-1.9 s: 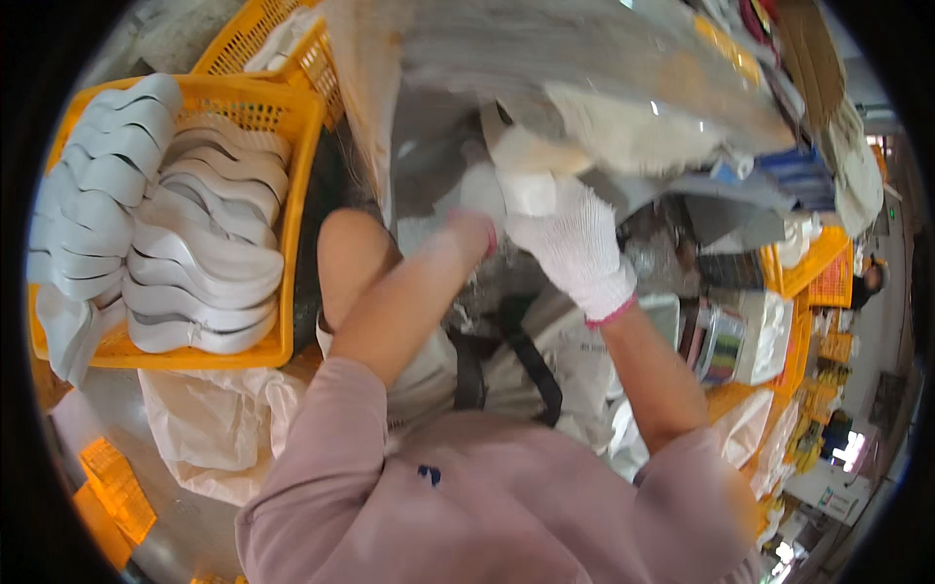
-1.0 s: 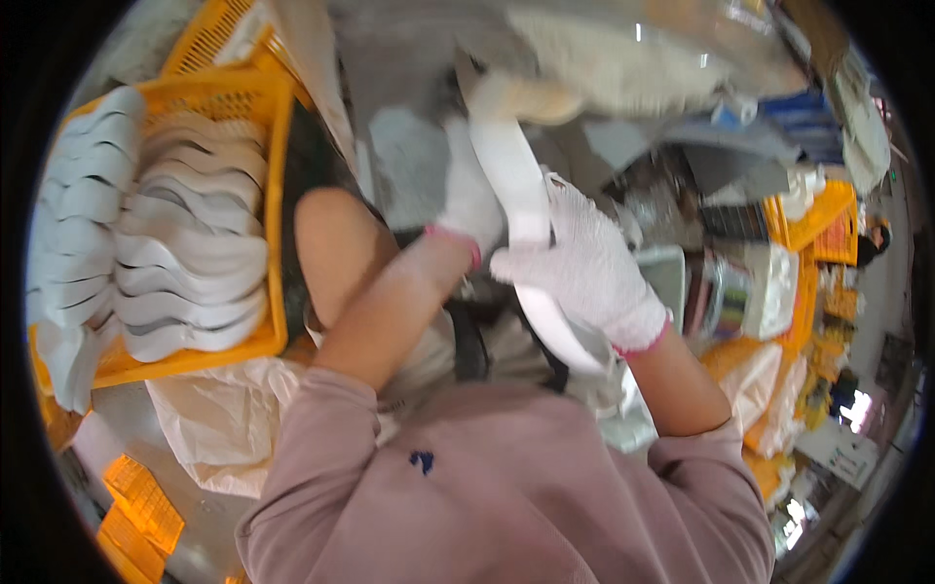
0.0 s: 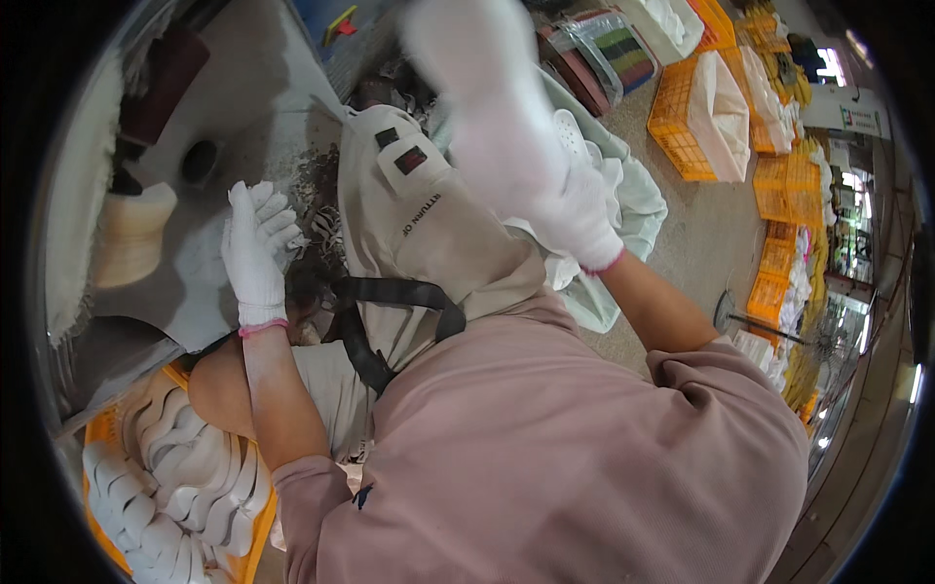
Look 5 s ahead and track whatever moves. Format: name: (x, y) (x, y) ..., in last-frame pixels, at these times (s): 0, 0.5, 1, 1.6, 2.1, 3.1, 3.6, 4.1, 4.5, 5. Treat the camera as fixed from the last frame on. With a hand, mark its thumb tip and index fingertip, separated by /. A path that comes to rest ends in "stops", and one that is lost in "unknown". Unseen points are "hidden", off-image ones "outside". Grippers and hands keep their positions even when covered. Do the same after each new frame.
white foam shoe sole: (489, 102) (520, 214) (496, 201) hidden hidden hidden hidden hidden hidden hidden
white foam shoe sole: hidden (560, 146) (566, 129) (556, 158) (531, 164) (355, 379) (376, 294) (396, 274) (400, 258) (401, 253)
white foam shoe sole: (197, 463) (197, 463) (197, 463) (197, 463) (203, 469) (218, 483) (150, 425) (174, 422) stops
left hand: (237, 188)/(270, 186) (256, 242)/(270, 249) (258, 249)/(267, 257) (243, 317)/(229, 304) (169, 453)/(175, 448) (145, 517)/(133, 507) (181, 357)/(163, 352) (349, 291)/(348, 262) (366, 260)/(344, 274) (386, 260)/(378, 254)
right hand: (507, 212)/(505, 185) (541, 178)/(571, 150) (540, 181)/(552, 159) (519, 188)/(524, 168) (464, 137)/(456, 125) (343, 324)/(325, 278) (451, 203)/(436, 174) (464, 186)/(460, 169) (445, 178)/(449, 159) (435, 176)/(437, 156)

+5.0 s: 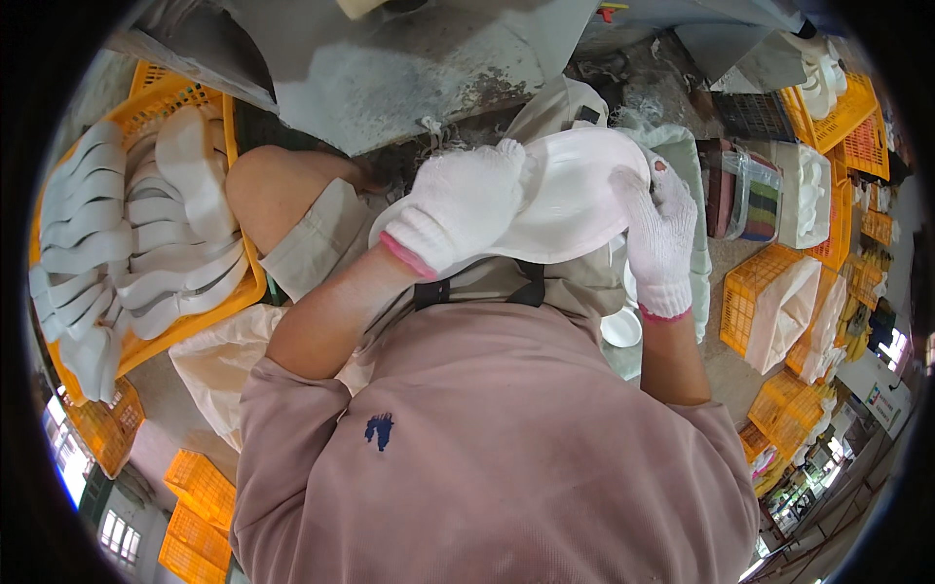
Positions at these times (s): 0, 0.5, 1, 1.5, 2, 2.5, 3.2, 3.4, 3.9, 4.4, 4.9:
white foam shoe sole: (541, 204) (622, 114) (602, 41) (454, 40) (598, 37) outside (488, 68) (424, 61) (441, 37) (439, 33) (468, 71)
left hand: (532, 199)/(527, 190) (471, 113)/(480, 122) (527, 4)/outside (430, 62)/(406, 49) (545, 22)/(542, 17) (442, 26)/(408, 18) (442, 18)/(491, 27) (381, 10)/(430, 8) (434, 41)/(435, 37) (431, 16)/(444, 24) (388, 19)/(428, 12)
right hand: (616, 175)/(623, 164) (685, 192)/(697, 159) (628, 86)/(653, 53) outside (587, 81)/(651, 26) outside (532, 156)/(513, 112) (436, 100)/(424, 50) (418, 51)/(434, 38) (401, 43)/(431, 32) (408, 97)/(409, 60)

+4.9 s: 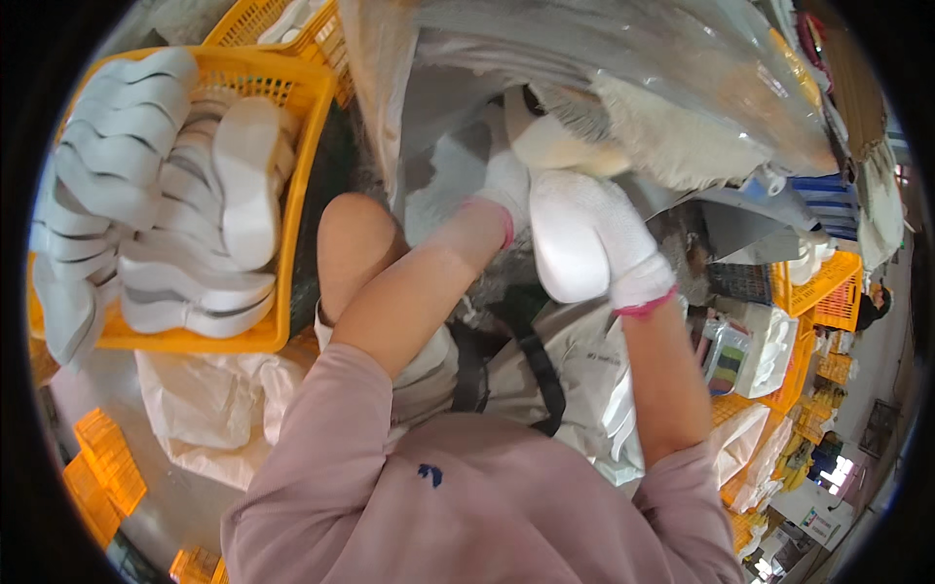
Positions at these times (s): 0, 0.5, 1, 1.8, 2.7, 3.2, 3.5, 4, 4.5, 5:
white foam shoe sole: (562, 234) (553, 282) (536, 244) (539, 205) (556, 203) (583, 301) (617, 283) hidden hidden hidden
white foam shoe sole: (248, 182) (248, 182) (248, 182) (248, 182) (248, 182) (248, 182) (248, 182) (234, 254) (421, 409) (636, 297)
left hand: (504, 137)/(535, 145) (497, 168)/(519, 174) (492, 144)/(512, 158) (527, 144)/(541, 148) (513, 130)/(558, 143) (518, 178)/(570, 181) (497, 197)/(510, 194) (244, 247)/(257, 205) (360, 382)/(400, 370) (618, 221)/(623, 209)
right hand: (528, 255)/(529, 208) (546, 325)/(554, 263) (516, 325)/(541, 275) (529, 239)/(561, 200) (556, 260)/(565, 238) (598, 385)/(606, 339) (636, 370)/(649, 345) (620, 372)/(632, 346) (570, 404)/(591, 300) (651, 384)/(686, 360)

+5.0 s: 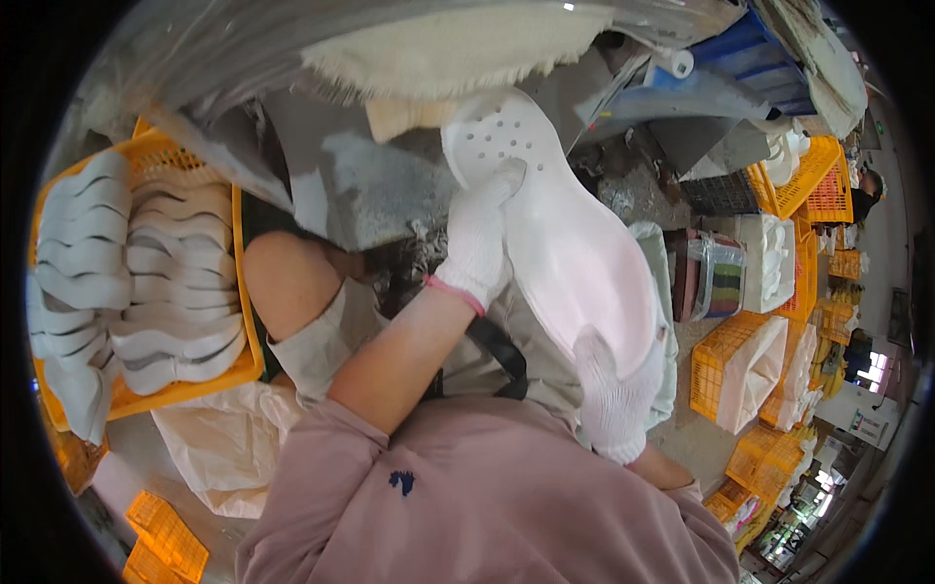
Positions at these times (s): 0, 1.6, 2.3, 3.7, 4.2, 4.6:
white foam shoe sole: (558, 234) (546, 128) (493, 223) (445, 152) (442, 204) (452, 179)
left hand: (517, 162)/(525, 148) (500, 127)/(485, 110) (482, 156)/(487, 159) (449, 139)/(442, 131) (398, 124)/(442, 113) (416, 96)/(443, 91)
right hand: (604, 323)/(640, 287) (567, 161)/(616, 116) (496, 109)/(522, 97) (431, 173)/(443, 154) (396, 238)/(402, 214) (429, 234)/(460, 184)

